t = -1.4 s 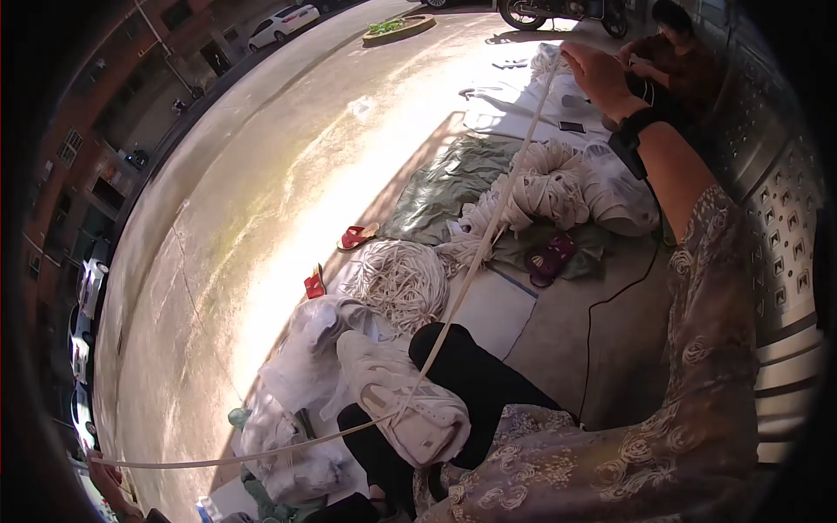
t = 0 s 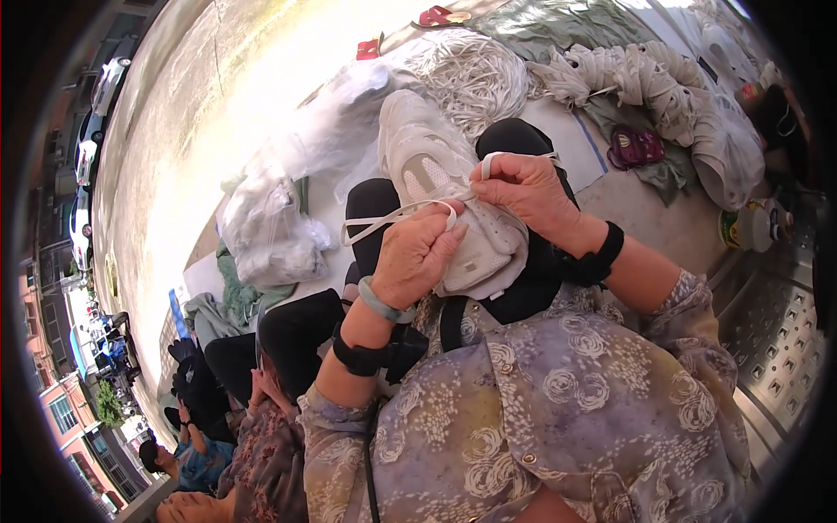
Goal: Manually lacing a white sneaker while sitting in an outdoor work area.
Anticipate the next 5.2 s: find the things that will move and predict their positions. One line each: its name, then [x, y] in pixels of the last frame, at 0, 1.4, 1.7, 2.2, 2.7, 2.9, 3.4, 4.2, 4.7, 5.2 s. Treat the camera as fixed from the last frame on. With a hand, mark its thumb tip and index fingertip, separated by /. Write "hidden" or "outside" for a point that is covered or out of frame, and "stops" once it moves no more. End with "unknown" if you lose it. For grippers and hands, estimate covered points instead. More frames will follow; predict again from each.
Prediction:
white sneaker: [451, 190] [428, 195] [428, 198] [432, 198] [435, 197] [434, 196] [433, 196] [430, 192] [434, 192] [438, 198]
white shoelace: [458, 196] [432, 212] [434, 213] [431, 213] [435, 211] [434, 211] [433, 210] [418, 214] [417, 205] [457, 195]
left hand: [461, 230]/[445, 240] [377, 226]/[401, 227] [423, 240]/[430, 244] [409, 229]/[417, 237] [407, 223]/[414, 232] [411, 225]/[418, 233] [421, 223]/[422, 233] [432, 255]/[421, 229] [422, 238]/[428, 212] [427, 246]/[420, 219]
right hand: [476, 188]/[478, 188] [436, 250]/[446, 247] [443, 250]/[459, 244] [453, 223]/[464, 215] [465, 217]/[471, 207] [466, 218]/[471, 206] [469, 216]/[471, 204] [447, 239]/[437, 224] [438, 217]/[430, 205] [651, 195]/[656, 197]

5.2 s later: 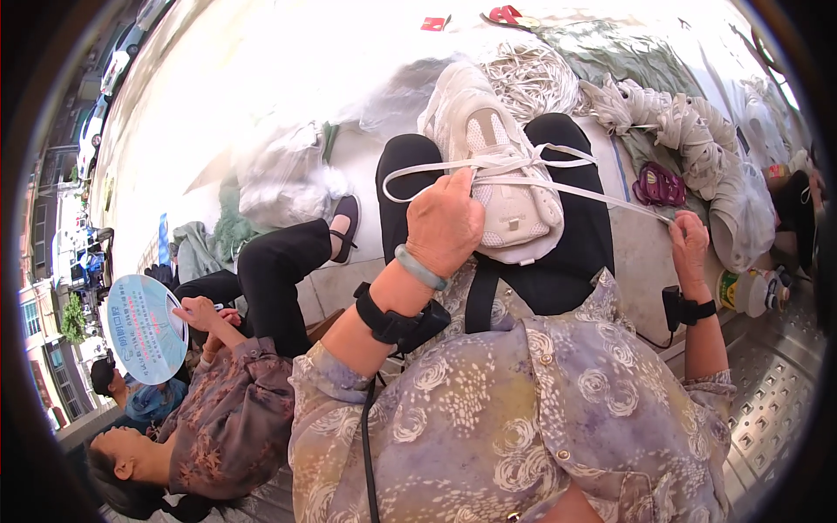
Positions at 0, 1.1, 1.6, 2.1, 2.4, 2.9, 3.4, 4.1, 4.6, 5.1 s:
white shoelace: [504, 167] [500, 173] [501, 174] [497, 177] [503, 177] [496, 177] [500, 176] [523, 167] [533, 164] [499, 173]
left hand: [471, 200]/[470, 173] [469, 178]/[473, 193] [449, 180]/[450, 193] [466, 201]/[467, 180] [473, 205]/[473, 174] [465, 217]/[452, 190] [463, 210]/[448, 188] [514, 192]/[514, 184] [523, 185]/[515, 182] [355, 206]/[348, 206]
right hand: [674, 224]/[678, 227] [523, 204]/[521, 163] [560, 224]/[567, 211] [625, 266]/[638, 263] [631, 271]/[639, 259] [558, 226]/[573, 231] [586, 201]/[562, 179] [536, 216]/[538, 169] [545, 195]/[543, 182] [547, 205]/[547, 180]

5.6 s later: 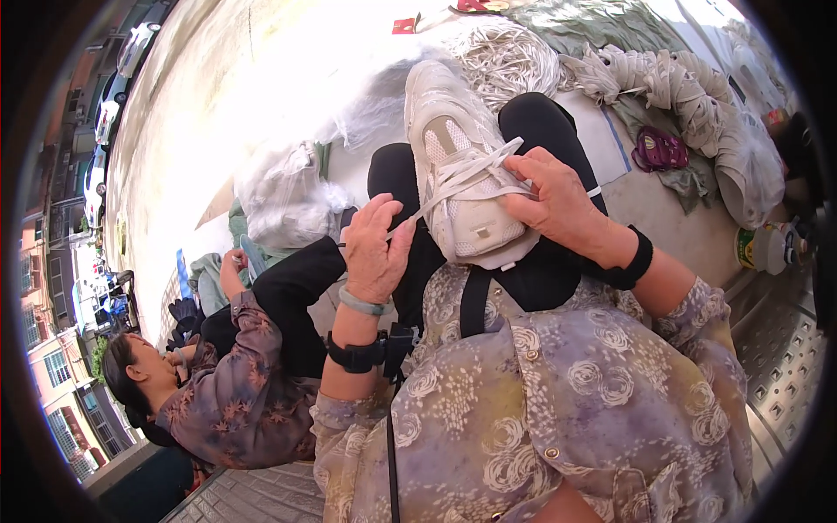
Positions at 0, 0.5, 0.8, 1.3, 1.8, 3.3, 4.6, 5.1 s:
left hand: [403, 222]/[391, 215] [368, 276]/[361, 282] [361, 294]/[355, 301] [443, 210]/[432, 213] [426, 211]/[424, 232] [467, 259]/[433, 207] [375, 248]/[375, 225] [220, 234]/[215, 221]
right hand: [511, 198]/[506, 164] [517, 197]/[516, 174] [513, 197]/[512, 172] [516, 171]/[516, 163] [525, 173]/[517, 160] [522, 223]/[515, 177] [623, 163]/[619, 154] [770, 166]/[769, 155]

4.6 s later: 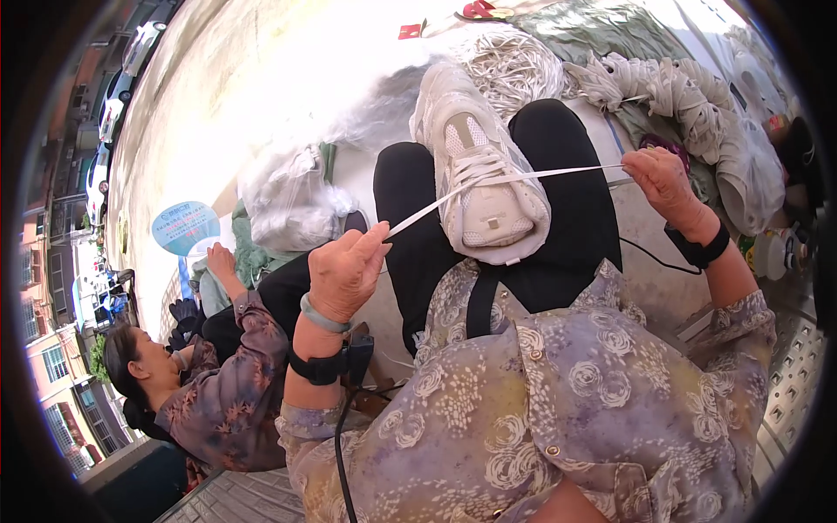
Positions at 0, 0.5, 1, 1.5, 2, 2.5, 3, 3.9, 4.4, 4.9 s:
white shoelace: [481, 177] [496, 174] [495, 178] [504, 164] [506, 168] [507, 167] [501, 168] [481, 169] [484, 173] [488, 174]
left hand: [385, 248]/[386, 225] [230, 228]/[225, 214] [160, 196]/[174, 205] [490, 195]/[495, 169] [502, 197]/[510, 182] [504, 194]/[512, 176] [472, 158]/[483, 164] [467, 184]/[473, 182] [454, 185]/[455, 186] [460, 194]/[457, 198]
right hand: [629, 170]/[626, 161] [771, 175]/[771, 164] [745, 158]/[741, 164] [537, 162]/[533, 170] [538, 170]/[542, 173] [536, 166]/[540, 166] [535, 171]/[556, 175] [471, 199]/[485, 224] [519, 178]/[521, 174] unknown

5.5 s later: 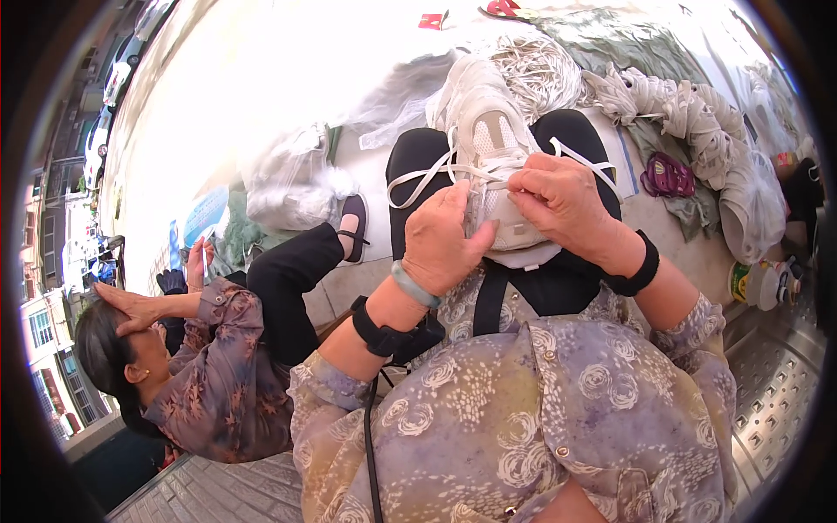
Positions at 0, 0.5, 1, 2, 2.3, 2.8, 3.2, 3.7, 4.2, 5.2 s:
white shoelace: [494, 170] [482, 171] [504, 168] [509, 169] [515, 167] [514, 165] [509, 159] [509, 159] [518, 169] [503, 171]
left hand: [491, 222]/[474, 181] [473, 205]/[475, 182] [559, 213]/[556, 214] [489, 207]/[486, 201] [492, 202]/[494, 194] [490, 203]/[491, 193] [502, 190]/[502, 182] [501, 195]/[498, 179] [502, 213]/[487, 187] [493, 212]/[463, 213]
right hand: [523, 194]/[518, 187] [513, 199]/[509, 198] [593, 226]/[598, 227] [539, 211]/[546, 194] [539, 209]/[551, 200] [544, 204]/[549, 182] [530, 187]/[522, 182] [534, 191]/[528, 189] [620, 198]/[622, 193] [539, 176]/[551, 174]

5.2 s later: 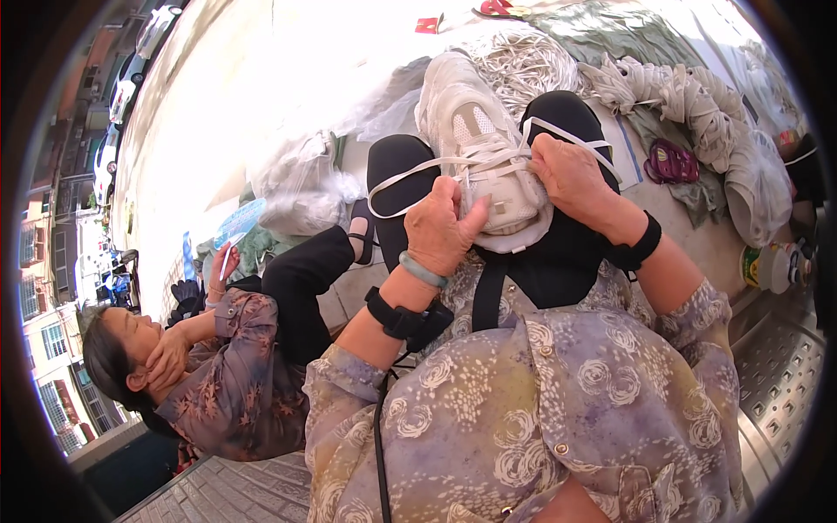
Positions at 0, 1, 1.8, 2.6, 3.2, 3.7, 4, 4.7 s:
left hand: [487, 201]/[458, 204] [473, 204]/[445, 203] [466, 161]/[472, 162] [446, 148]/[458, 143] [454, 167]/[461, 158] [475, 209]/[458, 191] [468, 206]/[475, 183] [467, 211]/[464, 202]
right hand: [530, 164]/[542, 161] [669, 226]/[677, 225] [562, 196]/[558, 175] [590, 206]/[590, 198] [636, 216]/[638, 210] [628, 211]/[631, 206] [586, 213]/[595, 215] [564, 226]/[573, 238]

